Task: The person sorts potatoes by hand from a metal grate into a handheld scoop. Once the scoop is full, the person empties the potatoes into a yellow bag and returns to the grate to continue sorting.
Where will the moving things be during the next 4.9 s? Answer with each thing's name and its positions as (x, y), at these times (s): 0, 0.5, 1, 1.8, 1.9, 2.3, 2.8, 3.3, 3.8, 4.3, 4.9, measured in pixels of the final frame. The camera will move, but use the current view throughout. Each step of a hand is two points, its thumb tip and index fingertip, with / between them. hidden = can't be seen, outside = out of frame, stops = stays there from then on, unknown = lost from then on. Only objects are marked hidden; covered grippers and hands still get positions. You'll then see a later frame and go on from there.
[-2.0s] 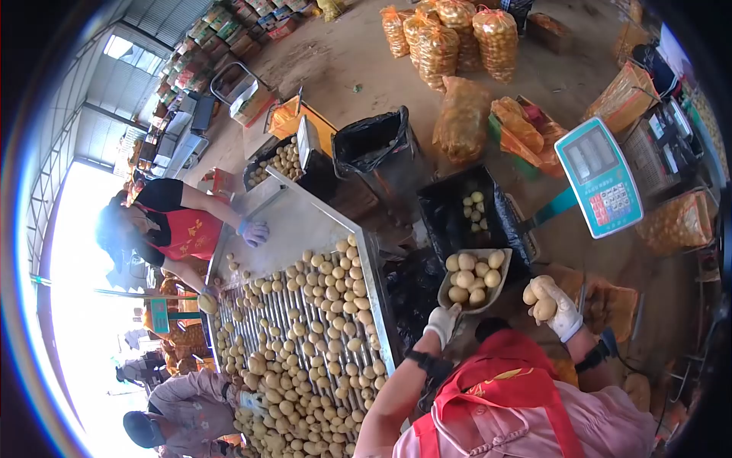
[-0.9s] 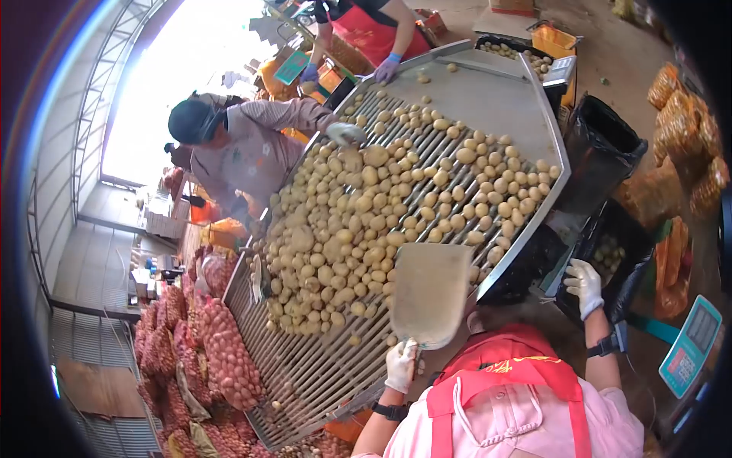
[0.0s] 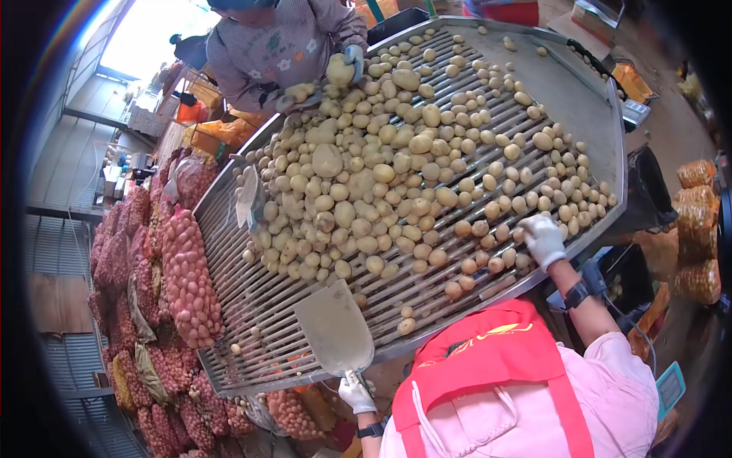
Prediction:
grey handheld scoop: (335, 329) (370, 316) (412, 291) (424, 282) (426, 282) (376, 296) (377, 294) (383, 293) (384, 290) (383, 286) (335, 367)
pair of small potatoes: hidden (505, 246) (491, 243) (422, 299) (420, 297) (382, 312) (384, 307) (385, 306) (385, 306) (384, 305) (351, 378)
pair of large potatoes: hidden hidden hidden hidden hidden hidden hidden hidden (399, 163) (387, 186) (424, 286)
left hand: (347, 370)/(359, 378) (378, 358)/(390, 367) (400, 335)/(403, 350) (408, 324)/(411, 339) (408, 323)/(411, 338) (379, 336)/(389, 348) (379, 333)/(388, 347) (381, 332)/(389, 346) (382, 331)/(389, 346) (383, 330)/(389, 345) (362, 401)/(377, 403)
right hand: (524, 233)/(523, 229) (503, 238)/(500, 228) (475, 234)/(478, 218) (547, 161)/(544, 156) (544, 162)/(543, 158) (460, 170)/(457, 159) (453, 219)/(447, 205) (421, 155)/(406, 140) (393, 163)/(394, 163) (389, 186)/(379, 173) (417, 270)/(401, 285)

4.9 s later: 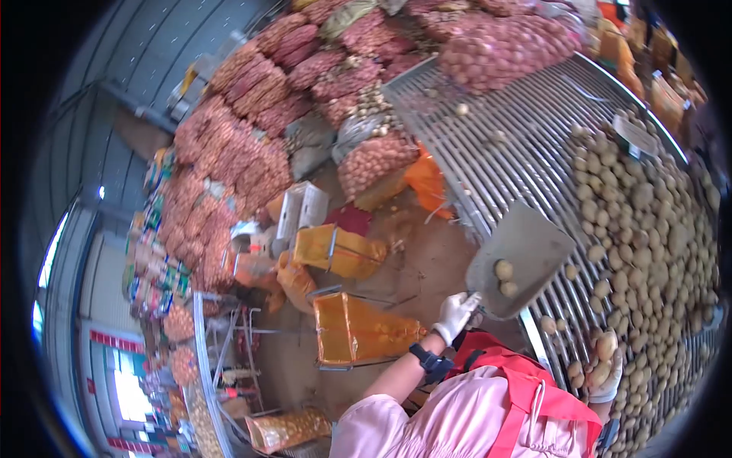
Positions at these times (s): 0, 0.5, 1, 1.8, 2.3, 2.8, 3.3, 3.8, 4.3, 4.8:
grey handheld scoop: (518, 260) (296, 256) (296, 212) (575, 346) (583, 342) (572, 338) (574, 339) (576, 342) (575, 343) (571, 326)
pair of small potatoes: (506, 278) (292, 265) hidden hidden hidden hidden hidden hidden hidden hidden
pair of large potatoes: (603, 357) (503, 296) (489, 299) (600, 365) (572, 345) (566, 340) (565, 339) (566, 338) (566, 339) (561, 327)
handful of potatoes: hidden hidden hidden hidden hidden (632, 409) (642, 401) (632, 373) (669, 351) outside
left hand: (478, 293)/(473, 307) (291, 269)/(293, 272) (288, 230)/(286, 238) (543, 346)/(528, 345) (553, 340)/(537, 341) (550, 334)/(535, 334) (553, 334)/(537, 335) (552, 335)/(535, 335) (552, 335)/(536, 334) (546, 324)/(531, 322)
right hand: (618, 352)/(604, 334) (515, 279)/(502, 272) (501, 285)/(495, 279) (610, 370)/(618, 349) (631, 387)/(646, 381) (639, 414)/(635, 400) (643, 397)/(644, 394) (632, 378)/(634, 368) (675, 347)/(672, 335) outside

